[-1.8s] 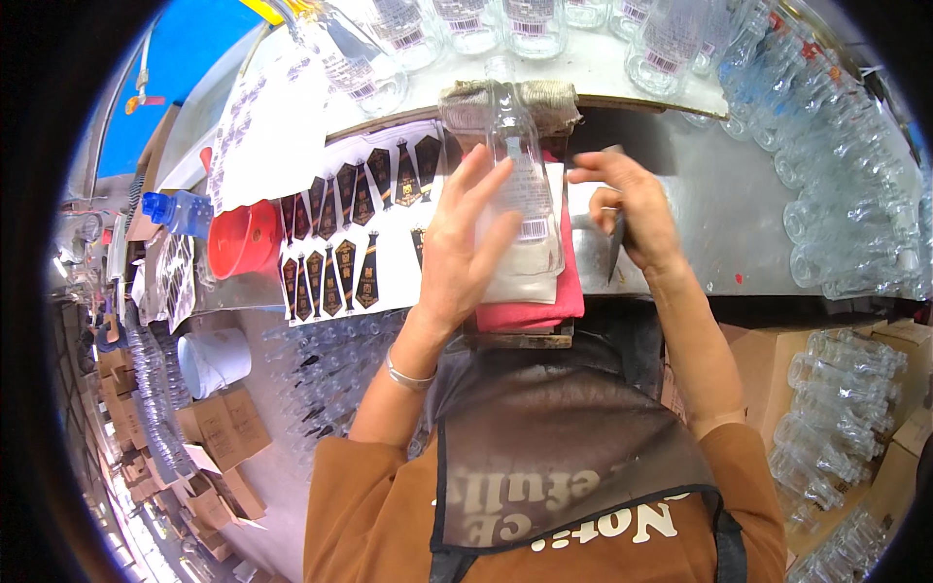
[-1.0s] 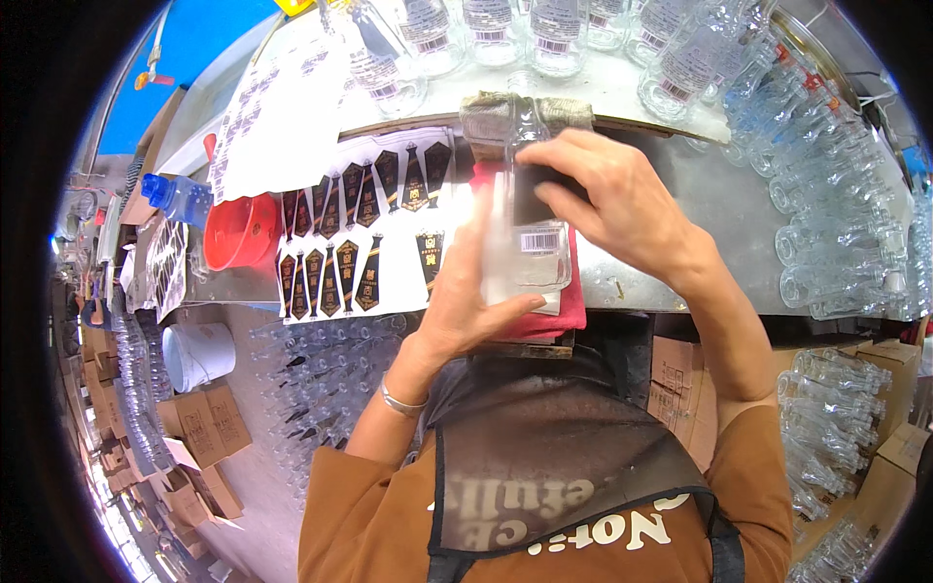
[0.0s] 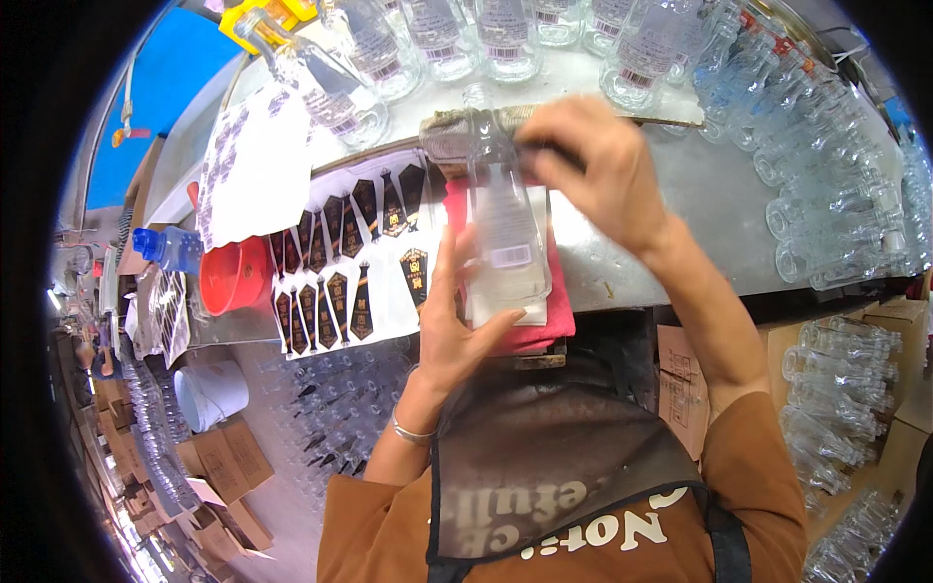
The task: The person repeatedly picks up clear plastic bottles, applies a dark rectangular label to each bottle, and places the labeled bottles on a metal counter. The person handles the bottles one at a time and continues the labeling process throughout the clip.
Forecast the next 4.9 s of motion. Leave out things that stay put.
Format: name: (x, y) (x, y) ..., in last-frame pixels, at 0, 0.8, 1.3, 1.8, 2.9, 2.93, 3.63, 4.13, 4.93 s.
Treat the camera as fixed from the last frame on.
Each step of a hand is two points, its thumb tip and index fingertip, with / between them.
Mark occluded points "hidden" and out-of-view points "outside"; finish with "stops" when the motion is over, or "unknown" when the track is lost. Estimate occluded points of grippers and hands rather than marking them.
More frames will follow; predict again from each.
clear bottle: (501, 211) (499, 226) (494, 205) (559, 247) (721, 56) (724, 57) (723, 65) stops
clear bottle: hidden hidden hidden hidden hidden hidden (756, 154) (492, 197) (509, 206)
black scraper card: (547, 153) (480, 188) (510, 240) (633, 318) (747, 70) (748, 70) (774, 185) (579, 225) (609, 335)
left hand: (518, 310)/(445, 221) (518, 309)/(458, 227) (453, 192)/(453, 175) (573, 295)/(531, 199) (547, 286)/(540, 221) (549, 286)/(542, 222) (548, 295)/(541, 238) (520, 248)/(465, 187) (393, 325)/(356, 299)
right hand: (531, 164)/(525, 146) (487, 184)/(495, 166) (537, 266)/(532, 251) (587, 241)/(581, 202) outside/(736, 6) outside/(736, 4) (783, 117)/(793, 109) (531, 135)/(534, 109) (586, 281)/(584, 246)

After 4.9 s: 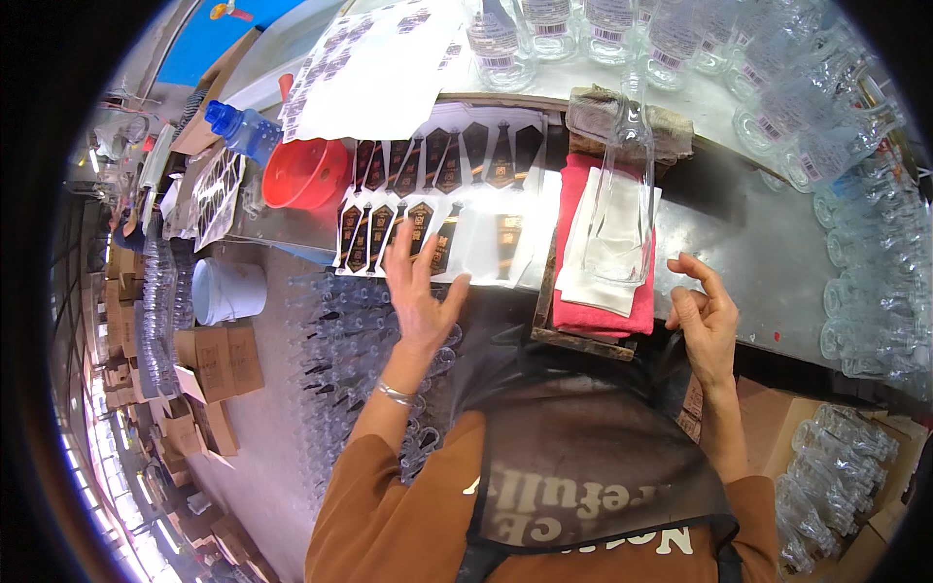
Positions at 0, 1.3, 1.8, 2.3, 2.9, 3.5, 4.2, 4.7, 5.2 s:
black scraper card: (675, 347) (671, 262) (663, 248) (668, 246) (664, 318) (655, 319) (656, 318) (681, 257) (667, 250)
black tie-shaped label: (443, 243) (629, 227) (630, 224) (630, 221) (626, 215) (621, 211) (621, 212) (620, 219) (622, 223)
left hand: (467, 272)/(440, 234) (617, 235)/(619, 172) (620, 240)/(623, 174) (623, 209)/(621, 143) (622, 202)/(623, 142) (609, 234)/(590, 168) (619, 255)/(588, 169) (610, 223)/(596, 166) (618, 228)/(595, 168)
right hand: (671, 290)/(677, 258) (658, 172)/(644, 168) (637, 156)/(640, 164) (646, 151)/(638, 162) (632, 244)/(647, 192) (634, 244)/(645, 206) (642, 239)/(642, 210) (660, 165)/(643, 169) (633, 166)/(641, 163)

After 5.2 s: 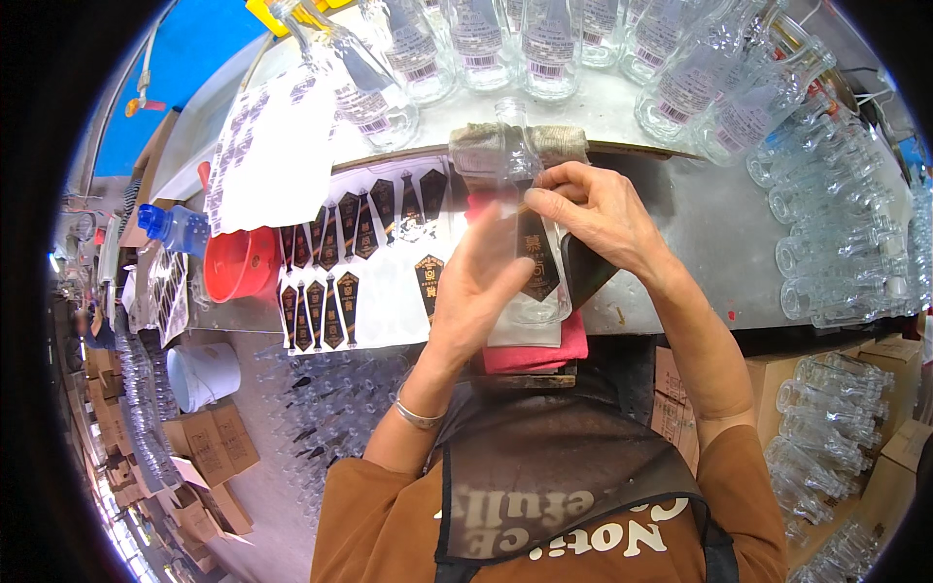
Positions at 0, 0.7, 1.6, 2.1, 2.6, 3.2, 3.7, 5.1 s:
black scraper card: (586, 270) (601, 267) (558, 154) (541, 142) (550, 136) (533, 152) hidden (556, 307)
left hand: (529, 263)/(498, 203) (518, 251)/(490, 198) (520, 188)/(500, 171) (524, 185)/(503, 169) (525, 186)/(503, 170) (524, 187)/(501, 170) (469, 187)/(482, 181) (498, 258)/(483, 218)
right hand: (530, 196)/(545, 183) (559, 177)/(555, 176) (566, 147)/(542, 119) (550, 132)/(524, 102) (557, 138)/(542, 106) (543, 135)/(512, 106) (544, 222)/(522, 213) (571, 352)/(551, 334)

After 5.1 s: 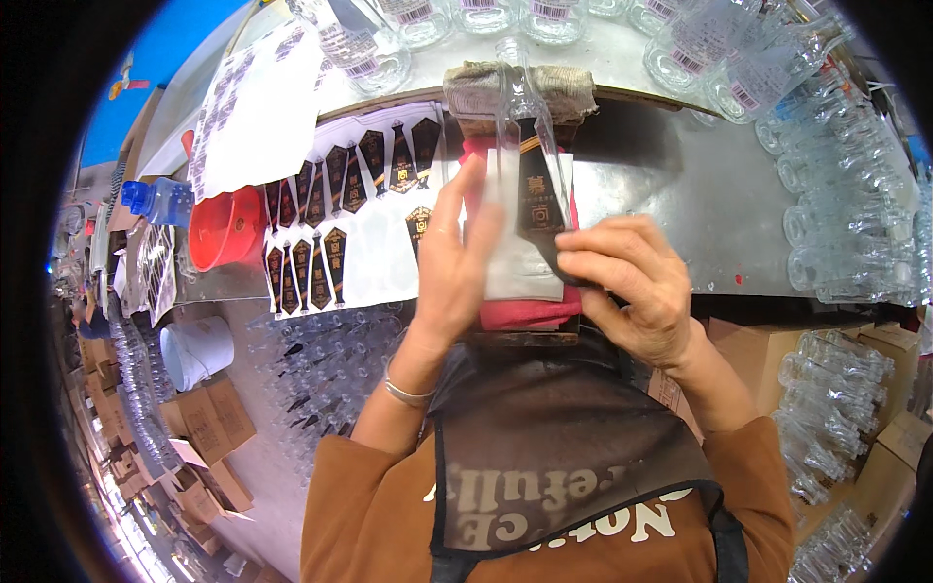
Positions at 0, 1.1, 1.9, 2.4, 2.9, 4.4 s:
black scraper card: (561, 259) (599, 287) (547, 98) (584, 214) (591, 210) (537, 235)
black tie-shaped label: (538, 197) (535, 197) (537, 201) (535, 207) (536, 209) (532, 178)
left hand: (497, 206)/(480, 166) (508, 215)/(486, 166) (476, 128)/(489, 121) (511, 122)/(496, 121) (517, 106)/(501, 119) (498, 230)/(455, 158)
right hand: (577, 310)/(556, 288) (562, 216)/(562, 205) (565, 84)/(552, 50) (532, 125)/(551, 135) (546, 108)/(548, 150) (547, 211)/(521, 194)

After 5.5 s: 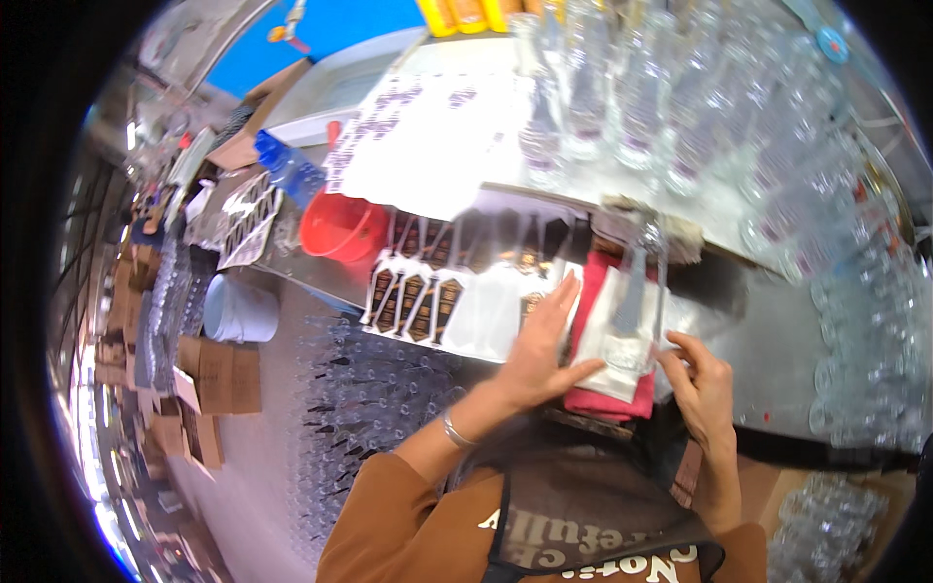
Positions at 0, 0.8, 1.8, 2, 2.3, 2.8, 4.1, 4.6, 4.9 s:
black scraper card: (666, 427) (692, 413) (675, 411) (677, 413) (671, 373) (663, 374) (675, 318) (679, 265) (671, 289)
transparent barcode label: hidden (361, 163) (605, 240) (644, 291) (633, 304) (633, 300) (635, 310) stops
left hand: (591, 352)/(569, 273) (374, 189)/(359, 167) (575, 263)/(586, 251) (620, 317)/(636, 311) (626, 320)/(640, 267) (627, 320)/(642, 266) (629, 327)/(643, 272) (625, 337)/(626, 254) (619, 376)/(588, 268)
right hand: (665, 357)/(671, 336) (696, 349)/(699, 335) (679, 355)/(678, 339) (680, 356)/(679, 339) (666, 311)/(659, 296) (645, 314)/(644, 292) (687, 310)/(681, 280) (686, 271)/(683, 241) (661, 265)/(651, 247)

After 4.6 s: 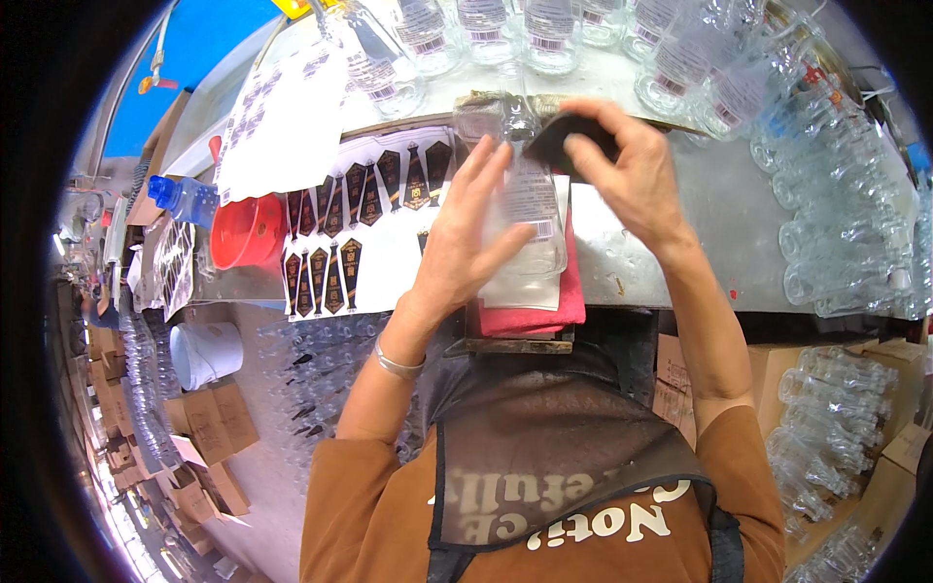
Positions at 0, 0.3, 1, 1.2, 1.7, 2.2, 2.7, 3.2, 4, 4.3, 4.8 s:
clear bottle: (528, 187) (534, 194) (527, 180) (527, 188) (526, 189) (585, 234) (757, 195) (744, 182) (618, 28) (661, 12) (661, 12)
black scraper card: (564, 144) (560, 172) (549, 242) (583, 157) (572, 99) (652, 281) (782, 202) (764, 193) (638, 26) (693, 58) (746, 88)
transparent barcode label: (532, 208) (545, 208) (533, 199) (527, 216) (528, 214) (564, 260) (751, 206) (731, 200) (611, 57) (622, 59) (636, 61)
left hand: (530, 241)/(502, 151) (541, 286)/(467, 179) (535, 285)/(463, 190) (527, 284)/(464, 191) (516, 215)/(480, 159) (576, 280)/(558, 179) (564, 264)/(560, 196) (564, 263)/(562, 201) outside outside (745, 457)/(805, 419)
right hand: (573, 148)/(562, 117) (537, 149)/(515, 131) (565, 225)/(550, 208) (584, 191)/(580, 171) (585, 93)/(573, 69) (615, 184)/(619, 158) (786, 142)/(791, 137) (754, 124)/(762, 121) outside outside (731, 41)/(734, 26)

